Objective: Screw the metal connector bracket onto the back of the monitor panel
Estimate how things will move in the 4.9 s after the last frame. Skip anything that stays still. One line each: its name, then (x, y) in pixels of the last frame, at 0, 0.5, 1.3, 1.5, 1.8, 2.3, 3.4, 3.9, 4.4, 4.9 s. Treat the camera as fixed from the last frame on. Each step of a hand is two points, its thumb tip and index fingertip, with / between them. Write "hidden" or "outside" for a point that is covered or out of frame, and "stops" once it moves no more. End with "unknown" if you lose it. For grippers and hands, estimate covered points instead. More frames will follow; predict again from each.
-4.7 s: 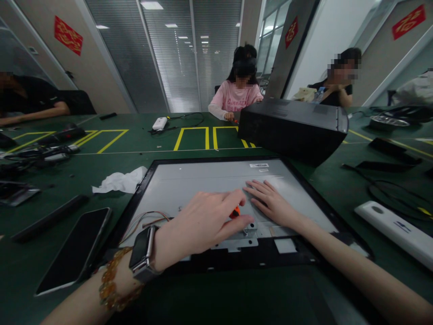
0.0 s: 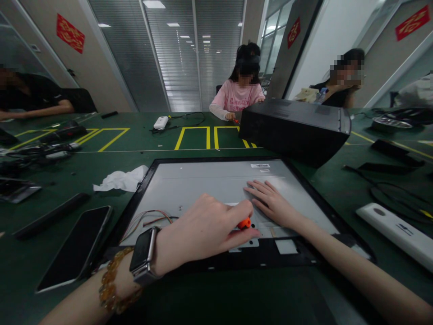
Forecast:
orange-handled screwdriver: (245, 223) (241, 223) (219, 202) (219, 202) (220, 207) (216, 211) (219, 211) (221, 213) (218, 211) (216, 211)
left hand: (255, 233)/(244, 222) (258, 231)/(245, 228) (227, 205)/(221, 210) (228, 204)/(221, 209) (226, 217)/(226, 215) (224, 221)/(222, 217) (223, 215)/(220, 215) (231, 213)/(222, 216) (224, 212)/(219, 213) (244, 222)/(204, 221)

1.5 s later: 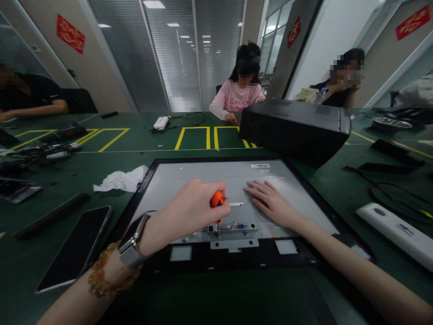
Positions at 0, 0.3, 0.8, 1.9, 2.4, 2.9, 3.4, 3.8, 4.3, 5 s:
orange-handled screwdriver: (217, 200) (219, 206) (215, 210) (217, 209) (219, 212) (217, 209) (215, 210) (216, 214) (215, 209) (213, 211)
left hand: (226, 203)/(220, 208) (225, 216)/(225, 214) (222, 220)/(220, 216) (222, 214)/(219, 214) (229, 212)/(221, 215) (223, 210)/(218, 212) (243, 221)/(202, 220) (220, 217)/(224, 212) (233, 210)/(217, 211) (231, 213)/(216, 207)

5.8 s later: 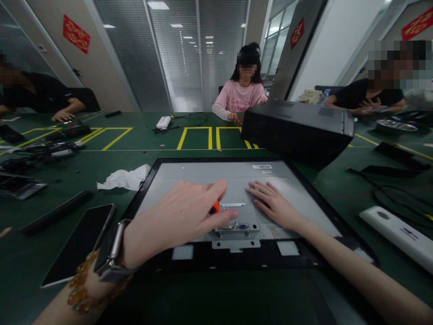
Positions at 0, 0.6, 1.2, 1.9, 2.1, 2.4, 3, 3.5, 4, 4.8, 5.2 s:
left hand: (234, 212)/(216, 206) (220, 212)/(217, 209) (217, 215)/(219, 212) (219, 211)/(218, 212) (221, 203)/(217, 207) (218, 212)/(218, 211) (226, 209)/(216, 207) (220, 209)/(217, 207) (243, 222)/(200, 218) (219, 214)/(222, 211) (228, 206)/(220, 207)

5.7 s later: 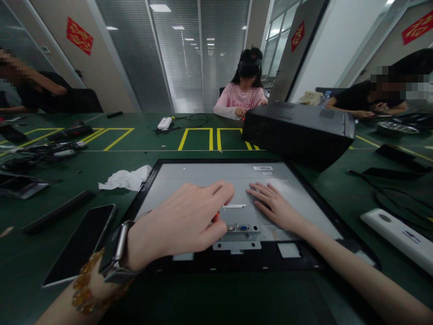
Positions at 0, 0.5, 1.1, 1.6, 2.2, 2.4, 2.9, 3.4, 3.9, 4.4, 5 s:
left hand: (219, 214)/(222, 210) (226, 210)/(222, 206) (234, 211)/(218, 200) (221, 214)/(221, 210) (221, 216)/(223, 213) (219, 224)/(224, 220) (222, 212)/(223, 211) (221, 222)/(226, 221) (234, 215)/(223, 215) (223, 210)/(221, 211) (224, 210)/(219, 214)

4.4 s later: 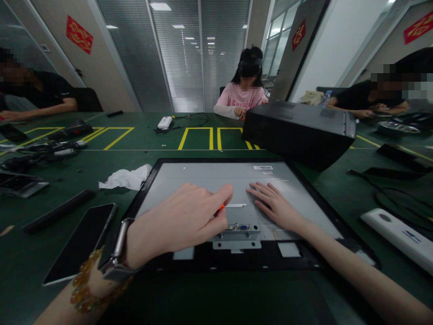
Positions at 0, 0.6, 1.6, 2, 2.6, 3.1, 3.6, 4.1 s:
orange-handled screwdriver: (221, 210) (219, 210) (215, 213) (212, 215) (220, 216) (215, 216) (215, 214) (222, 215)
left hand: (224, 210)/(222, 210) (224, 209)/(219, 213) (217, 217)/(218, 214) (218, 214)/(217, 215) (218, 222)/(225, 216) (221, 209)/(212, 208) (221, 214)/(217, 211) (223, 218)/(225, 218)

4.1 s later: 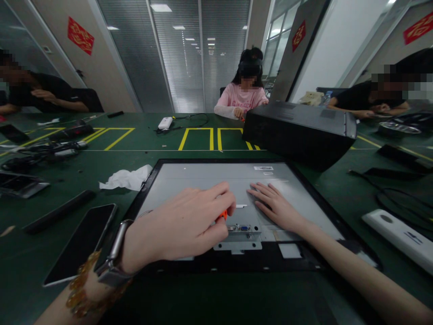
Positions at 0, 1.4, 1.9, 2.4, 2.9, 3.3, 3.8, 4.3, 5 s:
orange-handled screwdriver: (223, 216) (218, 216) (222, 211) (216, 221) (217, 222) (220, 226) (214, 221) (220, 219) (225, 218)
left hand: (223, 219)/(225, 219) (226, 220)/(222, 217) (227, 213)/(225, 213) (218, 223)/(218, 225) (235, 233)/(211, 227) (233, 232)/(215, 231) (223, 219)/(214, 220) (236, 221)/(216, 217) (225, 218)/(227, 214)

